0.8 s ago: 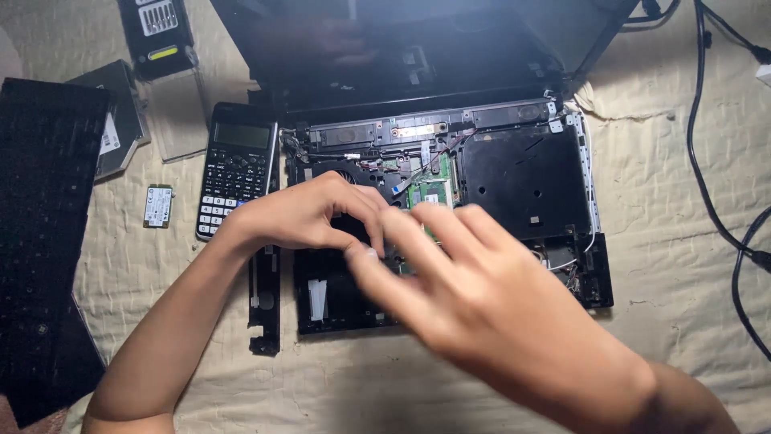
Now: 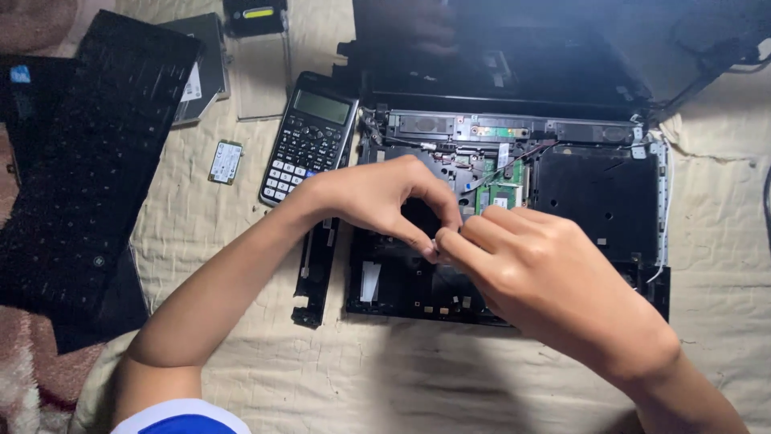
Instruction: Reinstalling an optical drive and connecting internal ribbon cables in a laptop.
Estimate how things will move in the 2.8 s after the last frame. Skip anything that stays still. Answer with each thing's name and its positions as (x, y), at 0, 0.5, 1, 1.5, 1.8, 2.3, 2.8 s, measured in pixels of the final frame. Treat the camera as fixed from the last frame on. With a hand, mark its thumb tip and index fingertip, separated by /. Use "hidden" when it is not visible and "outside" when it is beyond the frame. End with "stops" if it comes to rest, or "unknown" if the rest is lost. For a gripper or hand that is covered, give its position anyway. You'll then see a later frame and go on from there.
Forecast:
thin black cable with white connector: (435, 246) (431, 231) (409, 217) (407, 221) (406, 221) (395, 225) (403, 230)
left hand: (425, 258)/(444, 243) (425, 250)/(436, 234) (392, 229)/(419, 211) (387, 234)/(418, 219) (385, 235)/(419, 220) (392, 246)/(402, 224) (388, 236)/(410, 215)
right hand: (464, 263)/(459, 247) (447, 233)/(458, 235) (426, 226)/(412, 213) (422, 226)/(408, 212) (420, 226)/(408, 215) (401, 226)/(408, 223) (380, 232)/(407, 223)

